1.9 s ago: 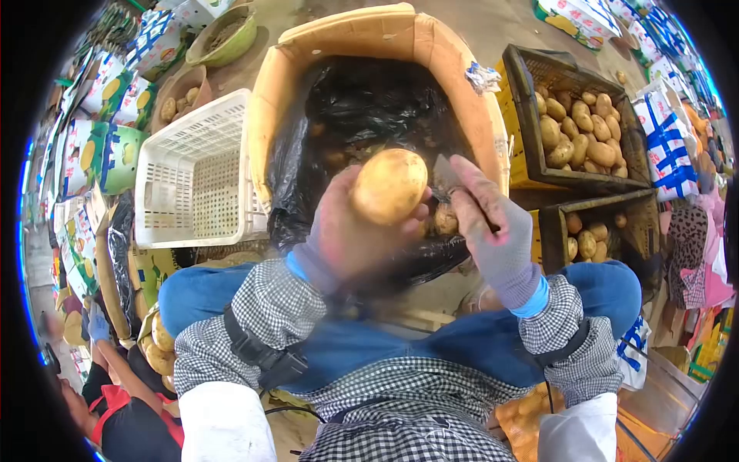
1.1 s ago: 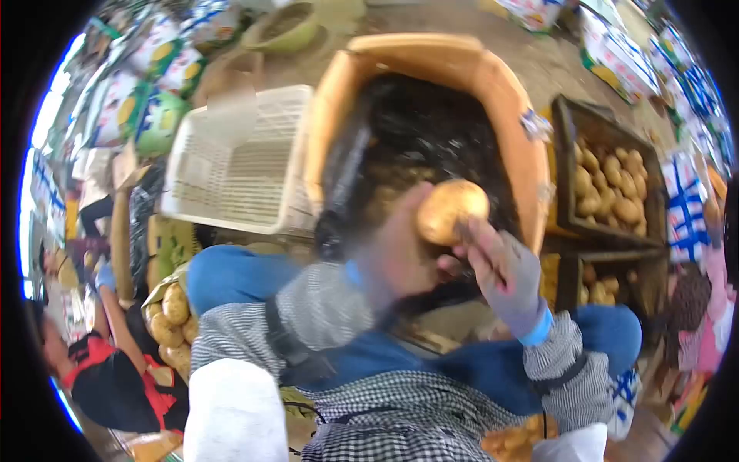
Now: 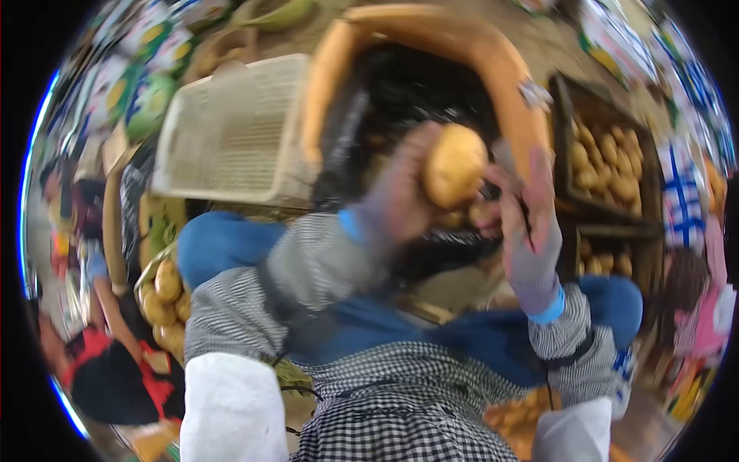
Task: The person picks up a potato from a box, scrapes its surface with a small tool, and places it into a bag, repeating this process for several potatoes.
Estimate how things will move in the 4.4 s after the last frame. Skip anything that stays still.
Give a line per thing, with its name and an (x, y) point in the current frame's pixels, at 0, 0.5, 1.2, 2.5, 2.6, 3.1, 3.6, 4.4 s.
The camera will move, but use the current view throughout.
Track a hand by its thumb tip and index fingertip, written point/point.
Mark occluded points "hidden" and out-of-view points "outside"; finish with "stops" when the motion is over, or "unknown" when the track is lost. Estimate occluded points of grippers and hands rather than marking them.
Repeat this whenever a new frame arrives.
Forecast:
round yellow potato: (454, 165) (468, 158) (506, 174) (627, 203) (618, 237) hidden hidden hidden
large oblong potato: hidden hidden hidden (462, 212) (462, 212) (472, 197) (487, 172) (478, 164)
small metal scraper with green cord: (505, 162) (494, 172) (535, 152) hidden hidden hidden (575, 171) (488, 162)
left hand: (430, 125)/(469, 144) (445, 121)/(489, 144) (514, 213)/(502, 131) (459, 135)/(453, 104) (454, 157)/(454, 130) (501, 220)/(484, 206) (472, 149)/(487, 156) (483, 206)/(466, 148)
right hand: (507, 201)/(530, 149) (510, 194)/(504, 157) (545, 191)/(542, 152) (638, 212)/(631, 202) (628, 237)/(624, 230) (613, 230)/(612, 222) (581, 200)/(578, 166) (501, 188)/(499, 154)

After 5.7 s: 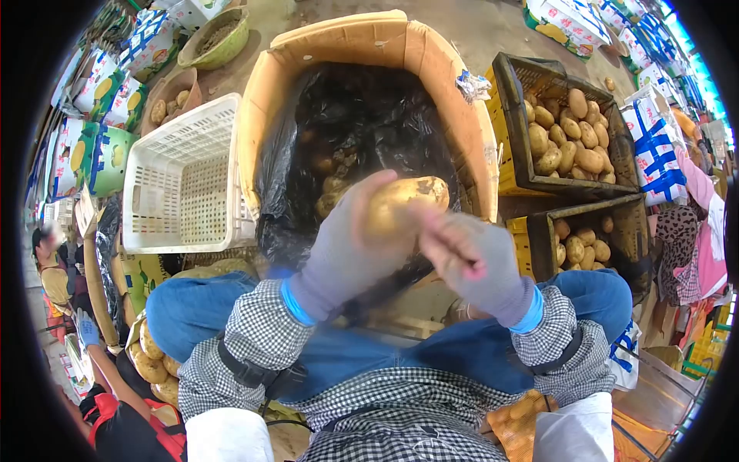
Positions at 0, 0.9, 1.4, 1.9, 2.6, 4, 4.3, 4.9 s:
large oblong potato: (405, 206) (395, 196) (397, 199) (396, 200) (396, 185) (396, 180) (399, 174) (427, 175)
small metal scraper with green cord: (406, 215) hidden hidden (442, 189) hidden hidden hidden hidden
left hand: (401, 241)/(385, 177) (363, 188)/(397, 185) (367, 191)/(394, 184) (362, 191)/(402, 187) (380, 204)/(383, 162) (356, 175)/(399, 169) (356, 170)/(382, 160) (409, 240)/(390, 156)
right hand: (435, 228)/(424, 194) (422, 248)/(410, 223) (413, 257)/(399, 236) (451, 225)/(451, 187) (465, 199)/(440, 187) (410, 254)/(384, 232) (430, 252)/(424, 205) (482, 166)/(438, 161)

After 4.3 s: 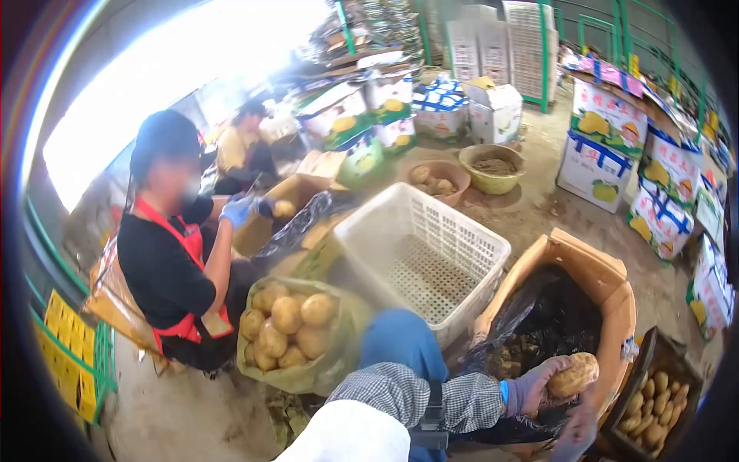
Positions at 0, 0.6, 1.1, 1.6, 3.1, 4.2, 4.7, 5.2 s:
large oblong potato: (572, 375) (580, 384) (576, 388) (588, 399) (316, 367) stops
left hand: (572, 360)/(577, 363) (583, 401)/(596, 364) (581, 374)/(586, 367) (583, 387)/(593, 387) (235, 356)/(222, 349) (237, 352)/(246, 355) (245, 347)/(249, 342) (243, 348)/(244, 338)
right hand: (579, 414)/(585, 394) (618, 389)/(602, 379) (605, 406)/(609, 384) (593, 415)/(587, 404) (313, 370)/(316, 341) (320, 377)/(324, 368) (313, 292)/(324, 279) (340, 299)/(345, 299)

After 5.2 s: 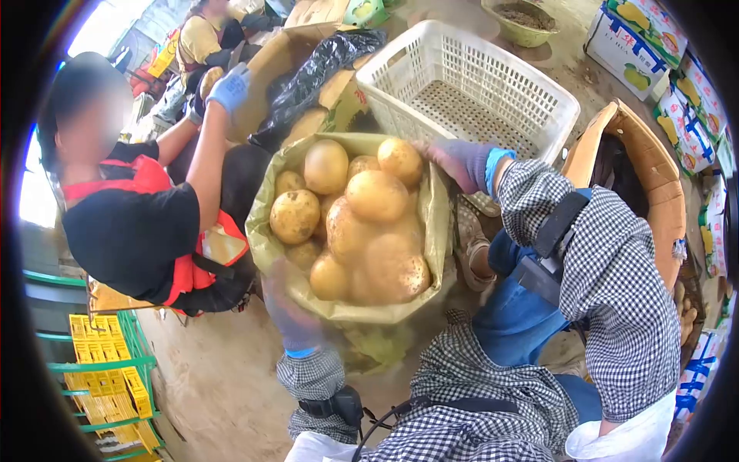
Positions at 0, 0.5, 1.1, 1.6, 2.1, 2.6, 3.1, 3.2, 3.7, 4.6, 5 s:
open cardboard box: (629, 179) (629, 179) (629, 179) (629, 179) (629, 179) (629, 179) (648, 202) (633, 208) (611, 224) stops
black plastic liner bag: (618, 173) (618, 173) (618, 173) (605, 229) (627, 266) (614, 232) (622, 204) (617, 205) (618, 207) (625, 216) (625, 216)
green plastic bag of potatoes: (350, 228) (375, 220) (379, 224) (372, 190) stops
left hand: (288, 277)/(282, 259) (307, 286)/(280, 254) (284, 252)/(278, 240) (497, 113)/(375, 59) (666, 237)/(665, 227) (619, 128)/(617, 116) (617, 99)/(610, 95) (601, 98)/(596, 95) (607, 65)/(608, 76) (624, 214)/(631, 201) (629, 222)/(630, 205)
right hand: (420, 160)/(419, 159) (441, 116)/(439, 117) (698, 246)/(691, 239) (618, 268)/(621, 262) (712, 320)/(710, 315) (661, 240)/(661, 231) (678, 179)/(678, 184) (680, 182)/(673, 187) (706, 244)/(707, 232) (671, 327)/(677, 300) (674, 328)/(679, 307)

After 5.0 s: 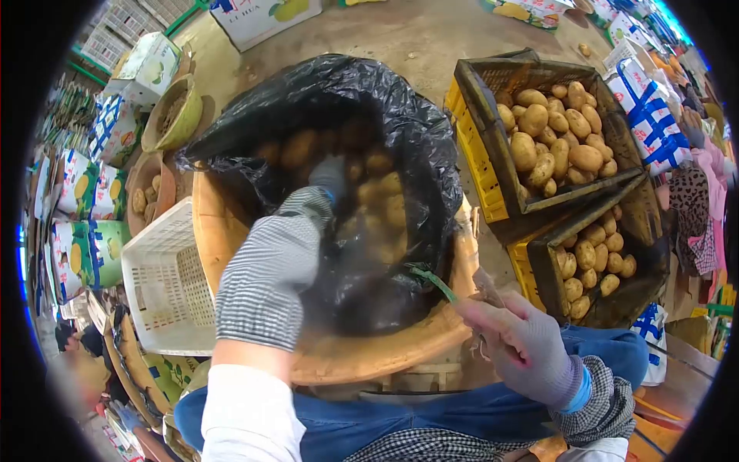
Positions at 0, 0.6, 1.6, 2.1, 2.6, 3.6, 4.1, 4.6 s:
muddy potato: hidden (372, 344) (371, 360) (366, 359) (356, 354) (369, 349) (375, 335) (389, 324)
small metal scraper with green cord: (487, 289) hidden (389, 331) (385, 325) (362, 343) (413, 305) (382, 326) hidden
left hand: (359, 187)/(347, 165) (336, 370)/(373, 296) (343, 338)/(378, 322) (340, 331)/(376, 329) (332, 331)/(373, 329) (387, 381)/(356, 305) (397, 363)/(364, 299) (390, 349)/(367, 300)
right hand: (496, 330)/(466, 309) (407, 373)/(403, 300) (399, 350)/(387, 318) (397, 347)/(383, 315) (381, 354)/(368, 323) (426, 332)/(416, 283) (401, 348)/(385, 323) (397, 365)/(369, 353)

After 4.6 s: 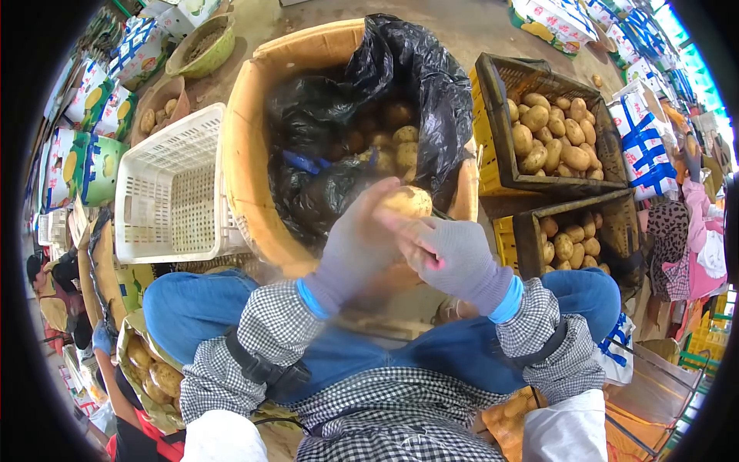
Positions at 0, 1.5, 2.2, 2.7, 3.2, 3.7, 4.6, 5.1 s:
muddy potato: (404, 208) (391, 219) (401, 214) (391, 216) (388, 215) (391, 215) (402, 219) (402, 225)
small metal scraper with green cord: hidden (406, 195) (424, 187) (408, 191) (405, 192) (406, 192) (411, 186) (411, 198)
left hand: (398, 238)/(391, 178) (376, 196)/(413, 191) (379, 197)/(401, 183) (374, 200)/(383, 187) (392, 223)/(394, 195) (414, 247)/(389, 187) (416, 247)/(393, 192) (412, 253)/(387, 193)
right hand: (408, 242)/(387, 220) (421, 221)/(413, 195) (439, 204)/(432, 174) (414, 212)/(414, 185) (417, 210)/(414, 185) (414, 212)/(411, 187) (421, 206)/(422, 183) (425, 215)/(420, 198)

